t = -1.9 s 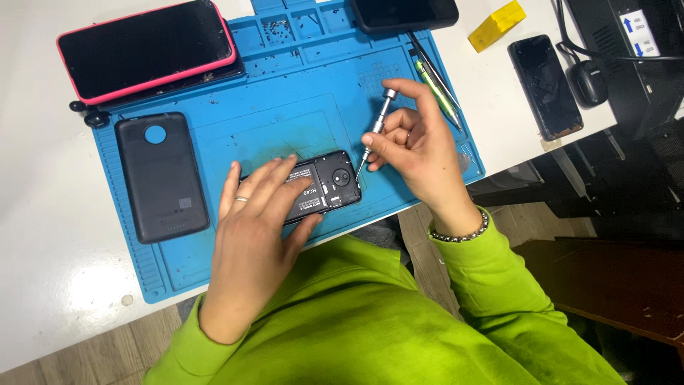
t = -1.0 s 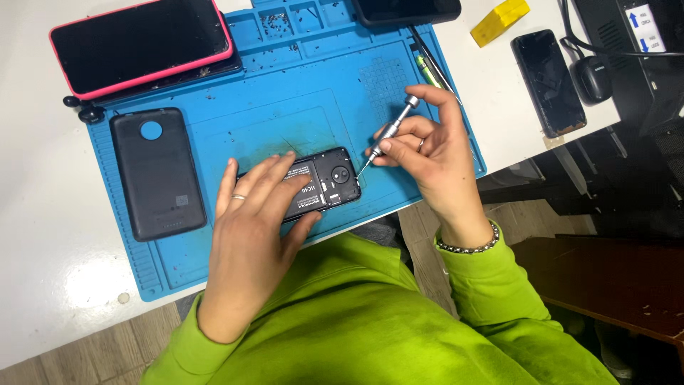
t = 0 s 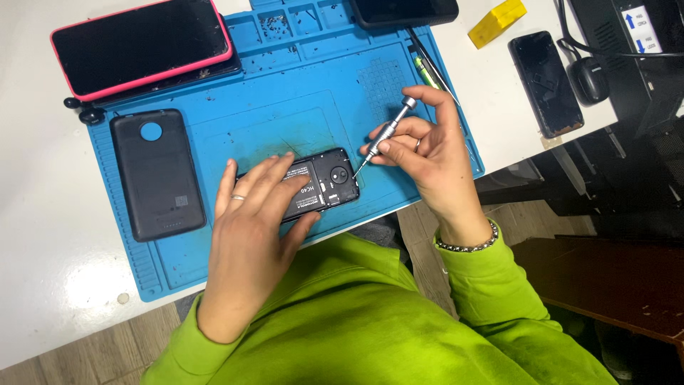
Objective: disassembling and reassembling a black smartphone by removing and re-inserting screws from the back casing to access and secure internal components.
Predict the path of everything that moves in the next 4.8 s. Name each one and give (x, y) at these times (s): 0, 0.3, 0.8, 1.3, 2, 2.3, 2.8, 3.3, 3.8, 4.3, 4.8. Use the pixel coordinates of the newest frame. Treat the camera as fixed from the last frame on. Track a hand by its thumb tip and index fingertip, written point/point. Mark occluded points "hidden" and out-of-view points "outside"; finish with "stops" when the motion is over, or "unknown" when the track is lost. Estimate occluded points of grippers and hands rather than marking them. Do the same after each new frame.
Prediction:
silver precision screwdriver: (386, 133) (387, 133) (387, 133) (386, 133) (387, 133) (387, 133) (383, 154) stops
right hand: (379, 146)/(404, 97) (381, 146)/(406, 97) (381, 146)/(406, 97) (380, 146)/(405, 97) (379, 146)/(406, 98) (380, 148)/(408, 98) (370, 171)/(406, 125) (361, 169)/(399, 127) (365, 170)/(395, 127) (373, 164)/(397, 122) (366, 163)/(404, 121)

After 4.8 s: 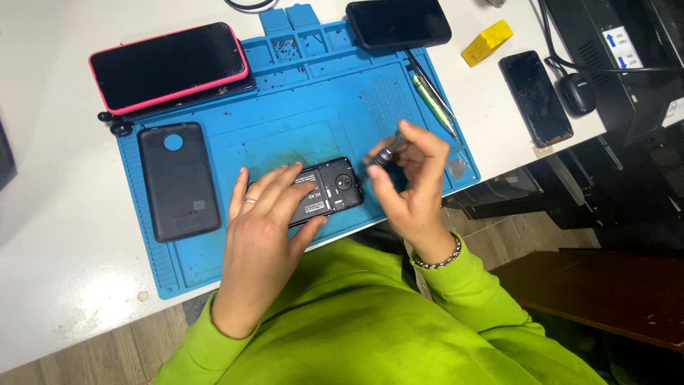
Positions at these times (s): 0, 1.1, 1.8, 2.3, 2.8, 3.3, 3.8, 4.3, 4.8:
silver precision screwdriver: (384, 156) (370, 159) (375, 152) (359, 47) (219, 68) (220, 61) (272, 59) (400, 106) (407, 112)
right hand: (368, 167)/(402, 128) (366, 175)/(382, 137) (365, 170)/(392, 116) (342, 66)/outside (224, 88)/(197, 30) (222, 83)/(197, 25) (263, 81)/(261, 7) (388, 116)/(409, 67) (398, 121)/(421, 69)

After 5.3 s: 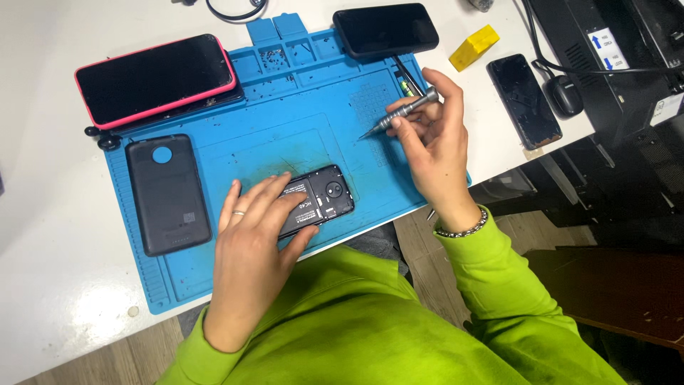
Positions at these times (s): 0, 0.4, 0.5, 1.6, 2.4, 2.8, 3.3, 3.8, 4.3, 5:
silver precision screwdriver: (399, 113) (392, 115) (389, 116) (397, 220) (389, 229) (392, 226) (392, 225) (379, 243) stops
right hand: (396, 120)/(427, 73) (391, 119)/(415, 72) (388, 119)/(411, 72) (400, 222)/(426, 215) (397, 228)/(413, 234) (397, 227)/(416, 228) (397, 227)/(418, 225) (383, 261)/(384, 267) (378, 262)/(374, 272) (381, 264)/(380, 272)

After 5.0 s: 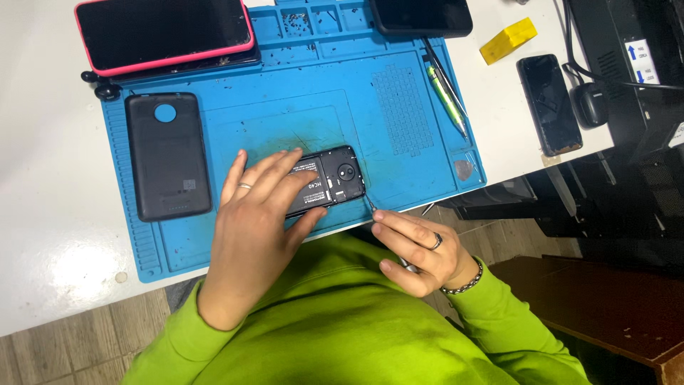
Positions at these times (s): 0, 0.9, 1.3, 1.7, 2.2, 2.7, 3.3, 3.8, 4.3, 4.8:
silver precision screwdriver: (390, 235) (393, 234) (394, 225) (399, 220) (398, 222) (400, 211) (406, 206) (403, 211) (401, 215) (401, 218)
right hand: (391, 256)/(390, 264) (398, 256)/(397, 261) (410, 245)/(400, 232) (412, 216)/(422, 229) (406, 219)/(419, 230) (403, 216)/(421, 201) (408, 216)/(433, 189) (409, 219)/(428, 198) (414, 219)/(425, 213) (416, 218)/(424, 226)

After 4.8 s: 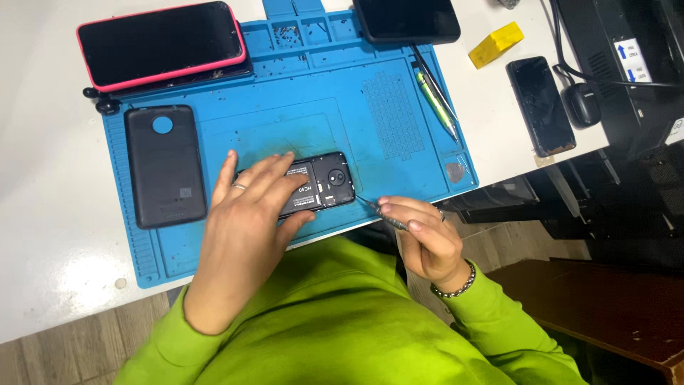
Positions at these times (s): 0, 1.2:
silver precision screwdriver: (390, 219) (404, 201)
left hand: (313, 215)/(304, 181) (350, 196)/(349, 193)
right hand: (406, 220)/(411, 226) (407, 206)/(427, 190)

